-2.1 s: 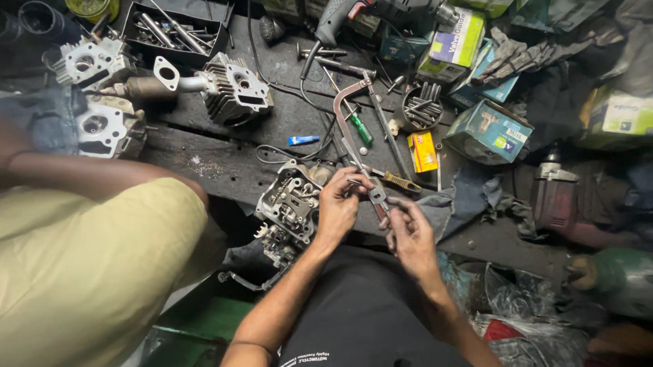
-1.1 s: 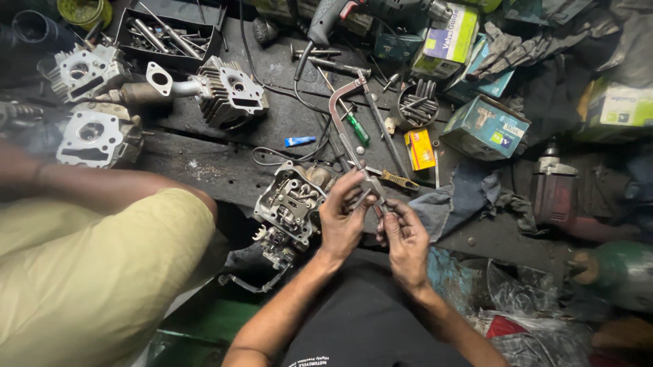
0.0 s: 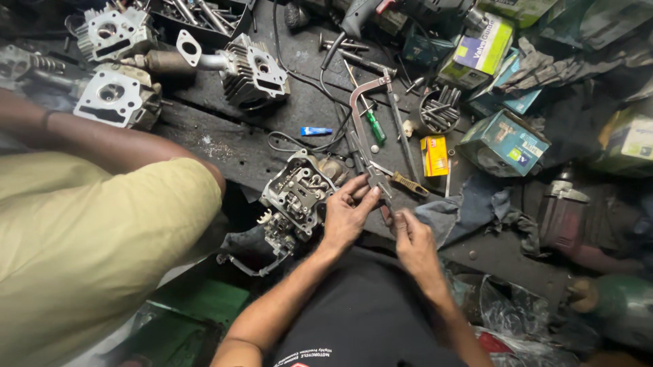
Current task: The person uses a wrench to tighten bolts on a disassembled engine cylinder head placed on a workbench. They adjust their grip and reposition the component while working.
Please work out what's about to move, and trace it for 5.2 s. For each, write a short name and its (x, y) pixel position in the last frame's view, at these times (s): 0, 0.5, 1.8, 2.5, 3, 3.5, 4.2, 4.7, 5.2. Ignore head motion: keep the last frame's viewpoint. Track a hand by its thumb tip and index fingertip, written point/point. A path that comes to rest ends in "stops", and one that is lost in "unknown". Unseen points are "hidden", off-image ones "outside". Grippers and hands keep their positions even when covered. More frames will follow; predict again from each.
metal T-handle tap wrench: (380, 183) (372, 188) (341, 192) (344, 191) (358, 197) (356, 202) (343, 193) (334, 188) (349, 181)
left hand: (376, 190)/(374, 174) (370, 200)/(371, 180) (337, 192)/(337, 185) (355, 187)/(344, 166) (351, 208)/(366, 200) (343, 201)/(362, 189) (320, 247)/(283, 187) (324, 236)/(287, 185) (327, 238)/(286, 187)
right hand: (398, 214)/(394, 223) (392, 223)/(393, 242) (397, 216)/(390, 218) (343, 234)/(353, 238) (370, 219)/(380, 221) (377, 213)/(386, 200) (335, 204)/(339, 171) (345, 195)/(354, 185) (351, 177)/(371, 174)

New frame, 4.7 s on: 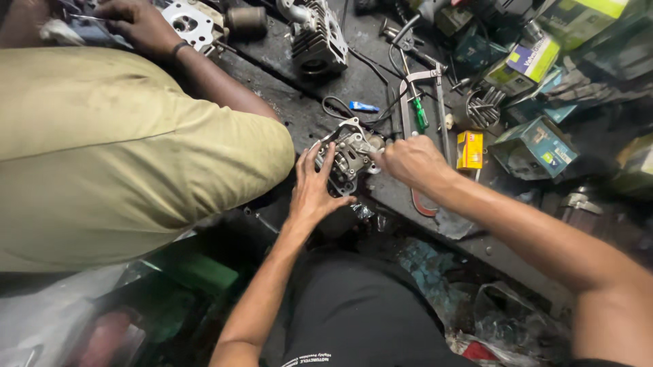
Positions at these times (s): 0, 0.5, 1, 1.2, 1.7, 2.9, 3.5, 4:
metal T-handle tap wrench: (375, 155) (386, 154) (397, 156) (396, 158) (389, 164) (400, 157) (402, 163) (403, 155)
right hand: (386, 163)/(394, 157) (390, 150)/(408, 152) (391, 144)/(418, 156) (413, 163)/(415, 137) (396, 172)/(404, 147) (403, 146)/(426, 157) (413, 150)/(423, 138) (399, 152)/(429, 163)

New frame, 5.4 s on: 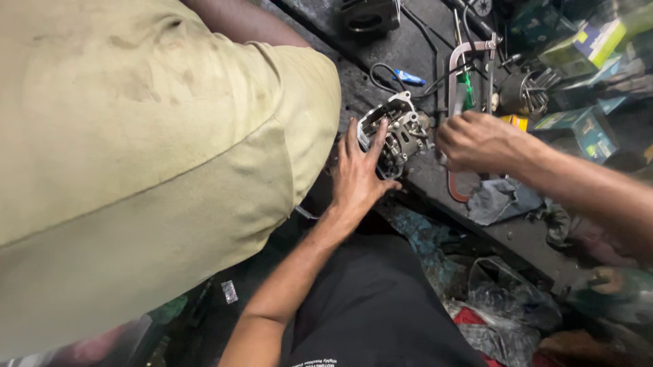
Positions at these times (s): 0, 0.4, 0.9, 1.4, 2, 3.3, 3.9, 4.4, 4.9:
metal T-handle tap wrench: (441, 151) (445, 148) (449, 142) (447, 150) (443, 143) (452, 151) (443, 154) (449, 155) (460, 153)
left hand: (400, 189)/(385, 118) (399, 188)/(386, 116) (401, 188)/(386, 116) (396, 188)/(384, 116) (395, 189)/(381, 114) (397, 189)/(368, 154) (437, 184)/(442, 158) (451, 172)/(446, 144) (449, 180)/(441, 149)
right hand: (458, 151)/(451, 136) (440, 138)/(468, 147) (471, 193)/(454, 185) (462, 199)/(458, 192) (455, 171)/(447, 161) (488, 140)/(514, 141) (453, 145)/(481, 138) (459, 162)/(447, 148) (446, 156)/(479, 147)

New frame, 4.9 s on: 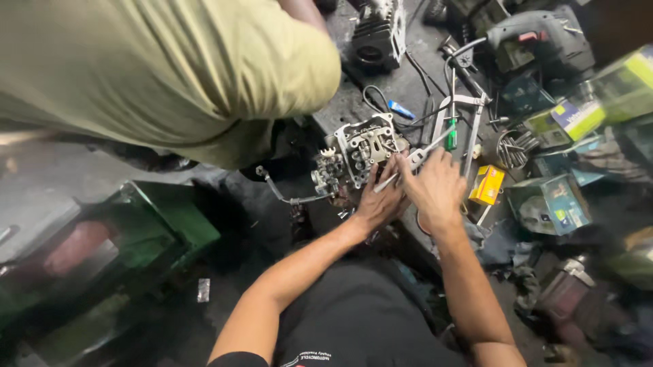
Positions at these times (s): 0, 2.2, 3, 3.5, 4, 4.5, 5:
metal T-handle tap wrench: (415, 160) hidden (300, 169) (329, 147) (326, 148) (329, 139) (330, 144)
engine cylinder head with rocker arms and throttle body: (369, 148) hidden (341, 110) stops
left hand: (410, 194)/(405, 164) (423, 184)/(412, 157) (300, 166)/(310, 162) (329, 139)/(329, 135) (325, 154)/(339, 143) (336, 140)/(341, 132) (340, 133)/(336, 120)
right hand: (403, 159)/(432, 158) (367, 164)/(369, 146) (349, 191)/(344, 176) (384, 187)/(379, 180) (355, 160)/(362, 158) (350, 137)/(358, 130) (332, 170)/(339, 164)

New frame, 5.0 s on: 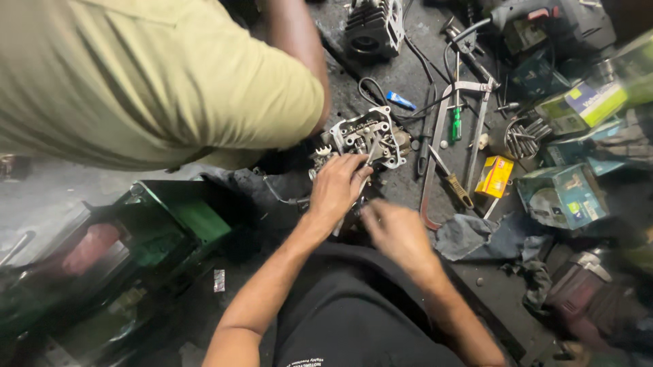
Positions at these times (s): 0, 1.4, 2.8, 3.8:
metal T-handle tap wrench: (359, 178) (389, 151) (416, 156) (404, 179)
engine cylinder head with rocker arms and throttle body: (369, 141) (368, 144) (388, 159) (365, 148)
left hand: (371, 171)/(367, 157) (377, 220)/(357, 200) (374, 202)/(354, 138) (349, 191)/(342, 131)
right hand: (363, 210)/(370, 202) (424, 181)/(388, 168) (434, 169)/(424, 149) (379, 206)/(388, 196)

